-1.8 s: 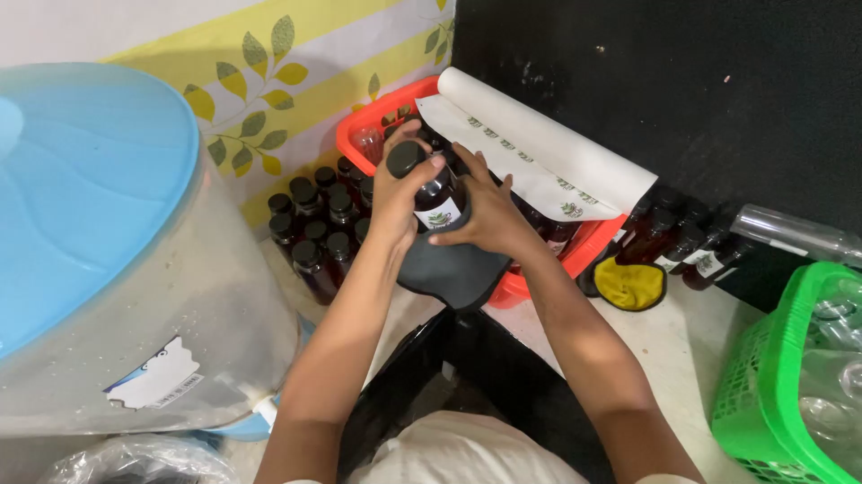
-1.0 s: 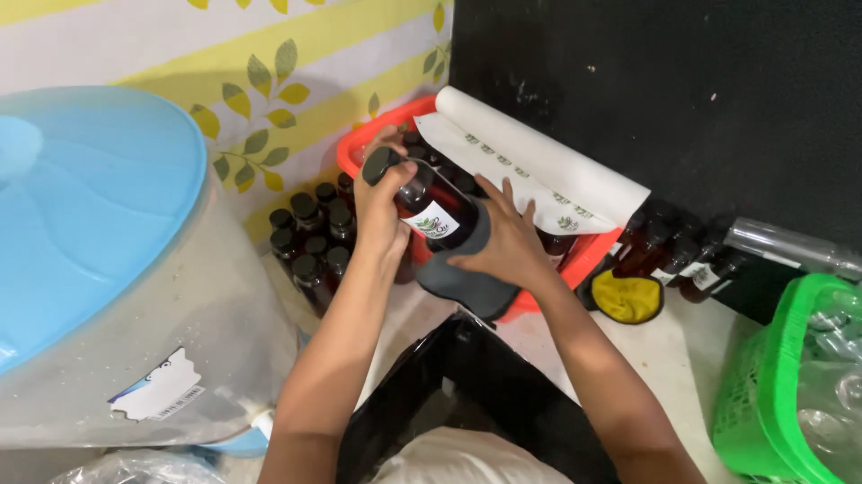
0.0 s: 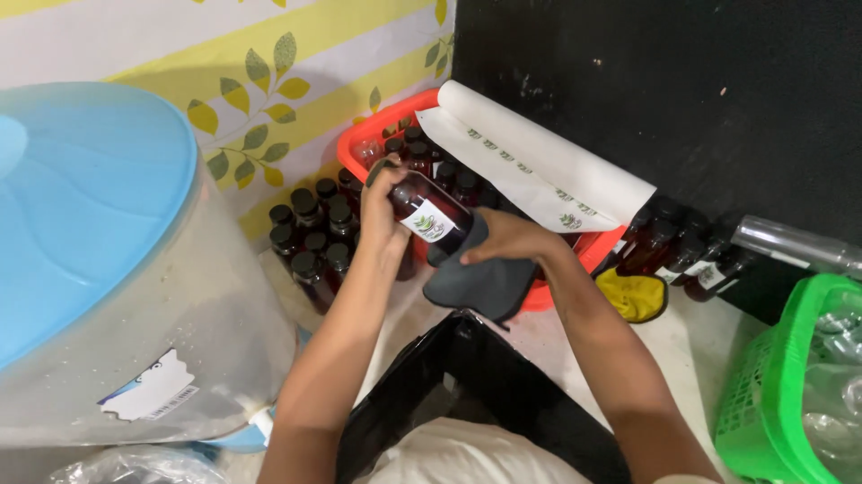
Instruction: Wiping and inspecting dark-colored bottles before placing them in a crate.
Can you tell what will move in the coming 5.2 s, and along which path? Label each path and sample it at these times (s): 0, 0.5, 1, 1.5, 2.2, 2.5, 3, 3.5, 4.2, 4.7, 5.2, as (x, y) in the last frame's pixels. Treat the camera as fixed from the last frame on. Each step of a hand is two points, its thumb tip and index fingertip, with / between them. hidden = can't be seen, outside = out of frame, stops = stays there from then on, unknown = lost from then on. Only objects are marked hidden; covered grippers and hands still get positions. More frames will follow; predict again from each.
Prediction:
dark bottle with white leaf label: (426, 211) (426, 202) (441, 207) (442, 215) (437, 217) (449, 208) (447, 206) (447, 211) stops
dark grey wiping cloth: (480, 278) (477, 268) (475, 281) (468, 276) (464, 287) (477, 277) (467, 264) (475, 282) (468, 271) (471, 275) (463, 272)
left hand: (407, 167)/(400, 165) (404, 162)/(405, 162) (433, 165)/(430, 169) (448, 195)/(454, 182) (429, 188)/(431, 176) (455, 189)/(457, 175) (454, 194)/(455, 182) (446, 188)/(438, 155) (433, 189)/(433, 180) (445, 191)/(446, 180) (447, 206)/(448, 192)
right hand: (446, 263)/(454, 223) (446, 263)/(481, 204) (447, 257)/(465, 221) (427, 250)/(445, 203) (444, 269)/(453, 233) (442, 254)/(459, 197) (441, 240)/(447, 208) (442, 261)/(467, 208) (442, 253)/(455, 198) (427, 252)/(462, 204) (436, 244)/(433, 213)

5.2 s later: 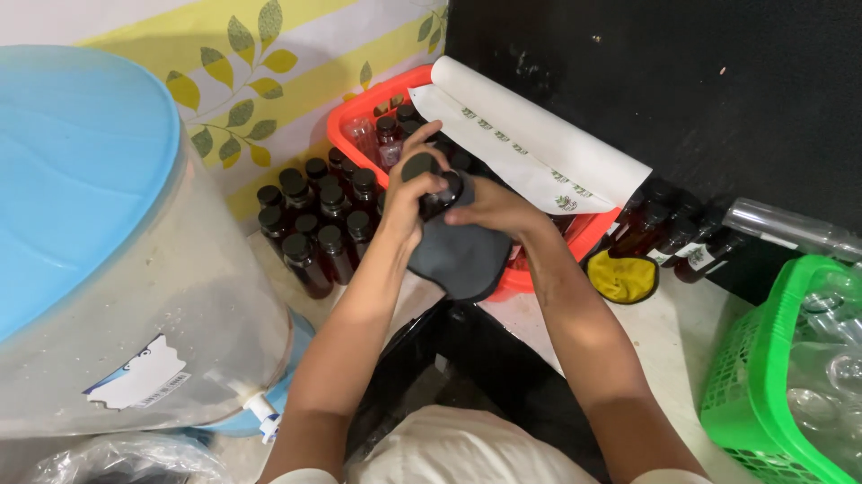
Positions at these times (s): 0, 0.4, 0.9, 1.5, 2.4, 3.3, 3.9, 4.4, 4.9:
dark bottle with white leaf label: (439, 192) (433, 193) (439, 181) (437, 190) (441, 196) (442, 191) (420, 169) (456, 188) (430, 123)
dark grey wiping cloth: (459, 253) (460, 275) (471, 252) (463, 275) (465, 256) (461, 264) (437, 317) (463, 336) (461, 372)
left hand: (444, 184)/(445, 170) (410, 155)/(397, 127) (455, 174)/(459, 143) (423, 157)/(423, 138) (435, 170)/(439, 157) (431, 161)/(427, 150) (399, 144)/(386, 132) (439, 145)/(425, 136) (441, 73)/(420, 62)
right hand: (433, 224)/(429, 192) (448, 241)/(468, 199) (425, 200)/(440, 157) (448, 248)/(466, 195) (468, 219)/(451, 201) (451, 239)/(493, 204) (434, 308)/(434, 288) (457, 343)/(460, 320) (454, 380)/(458, 356)

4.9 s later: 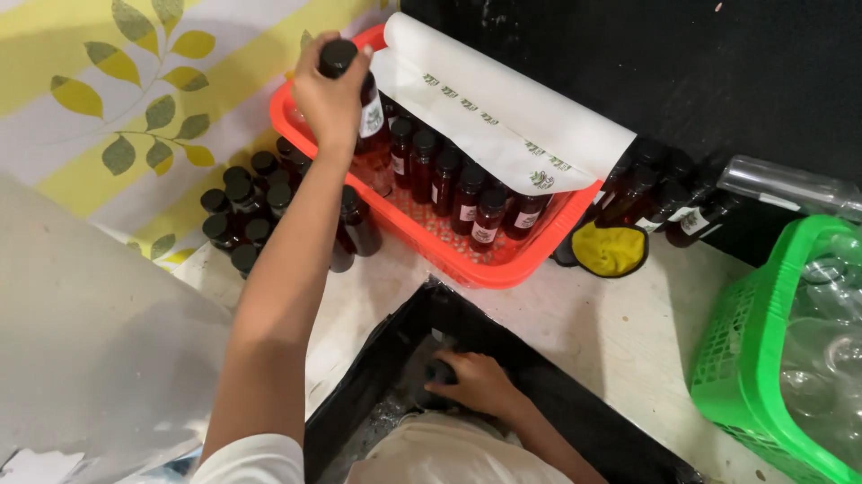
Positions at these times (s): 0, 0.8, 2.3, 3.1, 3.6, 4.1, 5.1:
dark bottle with white leaf label: (364, 114) (391, 170) (364, 172) stops
dark bottle without label: (358, 223) (358, 223) (358, 223) (364, 233) (373, 212) (461, 213) (416, 180)
dark grey wiping cloth: (436, 378) (438, 366) (397, 316) (444, 330) (511, 370) (522, 360) (413, 265)
left hand: (369, 51)/(342, 39) (392, 145)/(383, 129) (332, 288)/(332, 269) (378, 229)/(337, 209) (374, 193)/(336, 159) (479, 187)/(461, 143) (409, 160)/(390, 136)
right hand: (428, 388)/(433, 359) (430, 376)/(438, 352) (409, 297)/(412, 287) (461, 295)/(464, 285) (487, 343)/(530, 347) (486, 340)/(513, 304) (434, 245)/(453, 193)

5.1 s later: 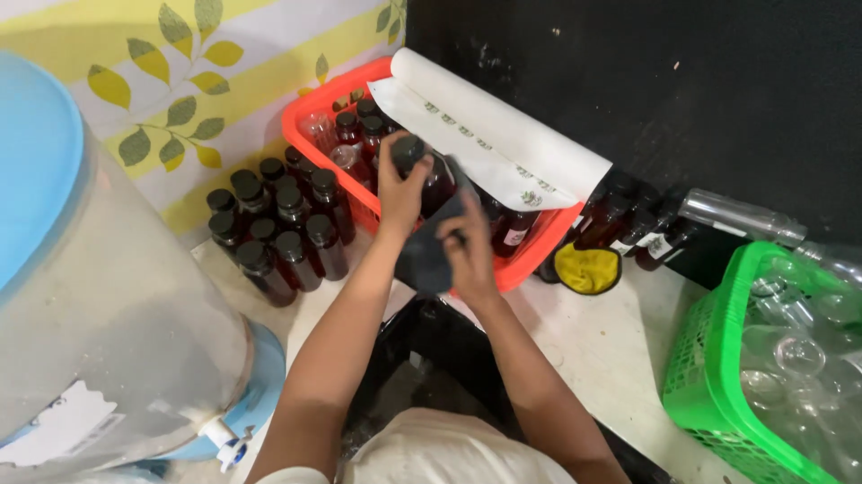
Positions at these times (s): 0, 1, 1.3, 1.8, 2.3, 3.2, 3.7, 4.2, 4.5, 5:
dark bottle without label: (430, 181) (430, 203) (435, 201) (431, 209) (429, 200) (429, 208) (434, 195) (440, 189) (436, 198) (433, 215)
dark grey wiping cloth: (431, 249) (426, 294) (432, 276) (431, 284) (431, 279) (431, 306) (438, 285) (449, 281) (444, 272) (438, 300)
left hand: (428, 160)/(413, 139) (438, 165)/(438, 143) (445, 155)/(427, 125) (448, 188)/(444, 161) (464, 209)/(455, 160) (411, 168)/(425, 147) (440, 138)/(439, 120) (479, 206)/(480, 173) (462, 194)/(461, 169) (437, 180)/(431, 131)
right hand: (452, 231)/(470, 187) (423, 285)/(454, 244) (427, 274)/(482, 228) (415, 269)/(453, 227) (408, 242)/(445, 194) (449, 307)/(456, 247) (428, 284)/(456, 237) (418, 248)/(446, 185) (425, 251)/(430, 207) (428, 292)/(462, 241)

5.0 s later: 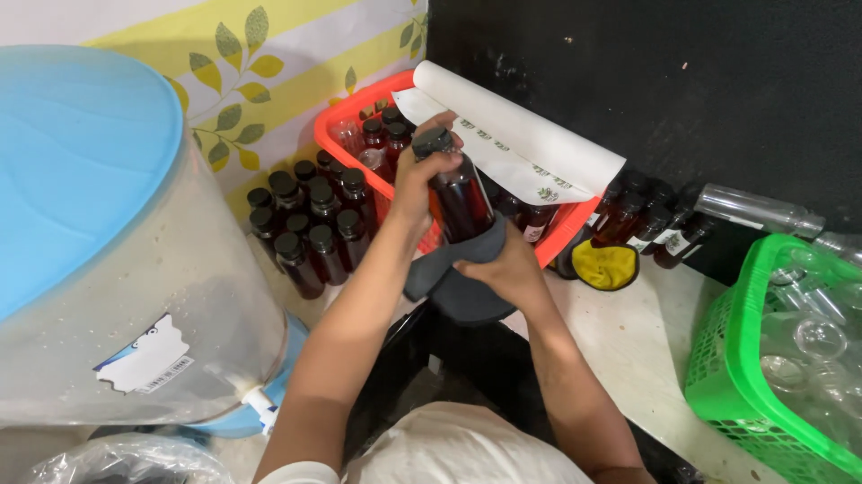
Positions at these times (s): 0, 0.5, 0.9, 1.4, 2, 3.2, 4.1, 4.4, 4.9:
dark bottle without label: (457, 196) (460, 180) (442, 203) (463, 193) (452, 169) (436, 171) (442, 168) (444, 184) (442, 190)
dark grey wiping cloth: (461, 278) (471, 254) (457, 288) (470, 262) (467, 241) (451, 231) (455, 239) (452, 241) (458, 280)
left hand: (462, 158)/(455, 117) (488, 203)/(489, 177) (435, 168)/(447, 150) (474, 153)/(471, 128) (474, 182)/(474, 162) (447, 158)/(448, 146) (463, 165)/(460, 150) (452, 166)/(459, 153) (440, 144)/(450, 136)
right hand: (452, 269)/(483, 224) (448, 232)/(457, 198) (463, 282)/(451, 242) (452, 268)/(481, 226) (441, 217)/(445, 177) (436, 213)/(435, 183) (426, 219)/(457, 165) (455, 230)/(444, 191) (462, 273)/(456, 239)

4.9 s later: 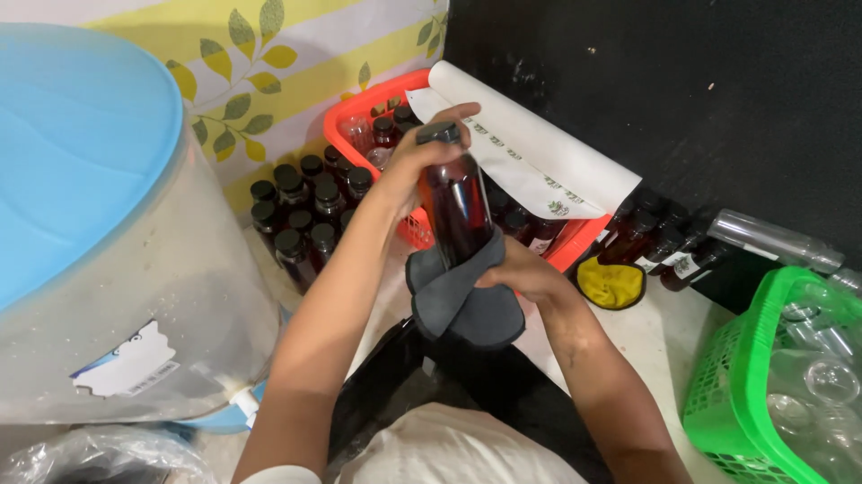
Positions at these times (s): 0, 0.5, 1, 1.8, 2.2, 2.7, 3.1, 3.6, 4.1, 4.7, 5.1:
dark bottle without label: (455, 204) (469, 189) (454, 186) (452, 171) (445, 194) (447, 176) (451, 167) (446, 191) (453, 176) (445, 183) (459, 185)
dark grey wiping cloth: (463, 297) (465, 263) (458, 246) (459, 240) (463, 281) (468, 259) (464, 242) (458, 263) (460, 246) (462, 272) (468, 279)
left hand: (458, 161)/(468, 152) (500, 181)/(488, 147) (472, 161)/(469, 150) (481, 180)/(478, 160) (438, 145)/(442, 134) (449, 123)/(443, 112) (485, 170)/(483, 149) (445, 164)/(455, 123) (477, 178)/(478, 164) (436, 145)/(437, 135) (471, 144)/(449, 105)
right hand: (469, 290)/(464, 253) (444, 240)/(480, 189) (468, 235)/(462, 201) (449, 221)/(445, 179) (469, 275)/(458, 241) (448, 250)/(478, 209) (431, 216)/(466, 163) (469, 255)/(459, 222) (438, 230)/(474, 165) (483, 256)/(460, 222) (452, 264)/(495, 202)

